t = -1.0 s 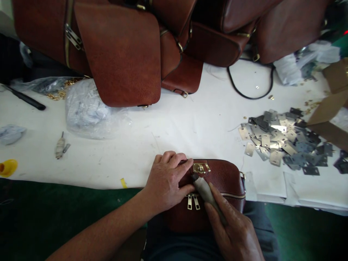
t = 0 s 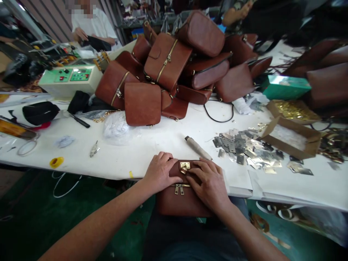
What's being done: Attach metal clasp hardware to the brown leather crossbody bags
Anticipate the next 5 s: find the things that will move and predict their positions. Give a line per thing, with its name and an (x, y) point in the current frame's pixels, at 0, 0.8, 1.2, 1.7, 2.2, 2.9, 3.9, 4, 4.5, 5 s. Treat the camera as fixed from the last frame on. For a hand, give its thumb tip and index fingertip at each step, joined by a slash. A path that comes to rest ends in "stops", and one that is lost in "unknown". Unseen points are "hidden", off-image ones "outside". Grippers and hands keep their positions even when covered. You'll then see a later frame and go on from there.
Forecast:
brown leather bag with gold clasp: (184, 190) (185, 196) (189, 196) (188, 195) (184, 193) (183, 191) (185, 186) stops
tape-wrapped hand tool: (198, 149) (198, 149) (198, 149) (204, 149) (188, 188) (187, 186) (188, 184) stops
right hand: (189, 175)/(188, 171) (192, 179)/(198, 166) (201, 163)/(202, 154) (208, 152)/(204, 145) (188, 191)/(186, 179) (189, 192)/(183, 176) (189, 191)/(185, 175) stops

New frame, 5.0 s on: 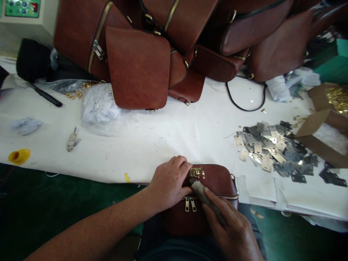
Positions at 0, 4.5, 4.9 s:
brown leather bag with gold clasp: (201, 199) (154, 73) (154, 73)
tape-wrapped hand tool: (206, 198) (256, 176) (256, 176)
left hand: (191, 186)/(192, 168) outside/(177, 233) outside
right hand: (207, 207)/(204, 189) outside outside

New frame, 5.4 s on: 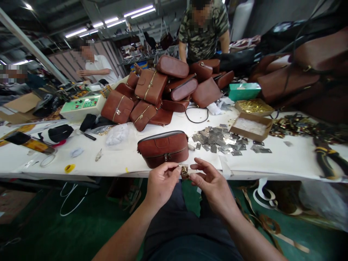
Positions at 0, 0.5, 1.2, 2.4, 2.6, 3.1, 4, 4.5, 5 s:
gold metal clasp: (184, 173) (183, 176) (187, 172) (165, 145) (164, 146) (163, 146) (169, 143) stops
left hand: (181, 167)/(180, 166) (180, 173)/(182, 171) (177, 170)/(180, 167) (155, 147)/(165, 142) (155, 149)/(166, 142) (157, 150)/(162, 145) (158, 147)/(168, 141) (159, 149)/(169, 142) (160, 150)/(170, 145)
right hand: (191, 174)/(193, 161) (189, 180)/(183, 174) (189, 176)/(189, 176) (166, 148)/(166, 150) (165, 149)/(164, 151) (163, 149)/(165, 150) (167, 145)/(169, 144) (168, 147)/(169, 147) (169, 148)/(170, 147)

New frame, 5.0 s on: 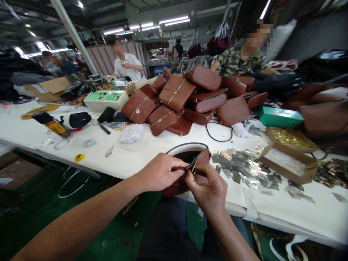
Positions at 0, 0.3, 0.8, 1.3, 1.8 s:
brown leather zippered bag: (185, 170) (185, 172) (185, 184) (178, 252) (183, 260)
gold metal clasp: (194, 167) (190, 166) (189, 186) (183, 210) (188, 227)
left hand: (183, 172)/(196, 168) (182, 175)/(194, 171) (185, 183)/(192, 179) (180, 211)/(183, 204) (185, 227)/(184, 218)
right hand: (192, 171)/(194, 170) (186, 173)/(189, 173) (195, 181)/(191, 174) (189, 207)/(184, 205) (196, 227)/(191, 216)

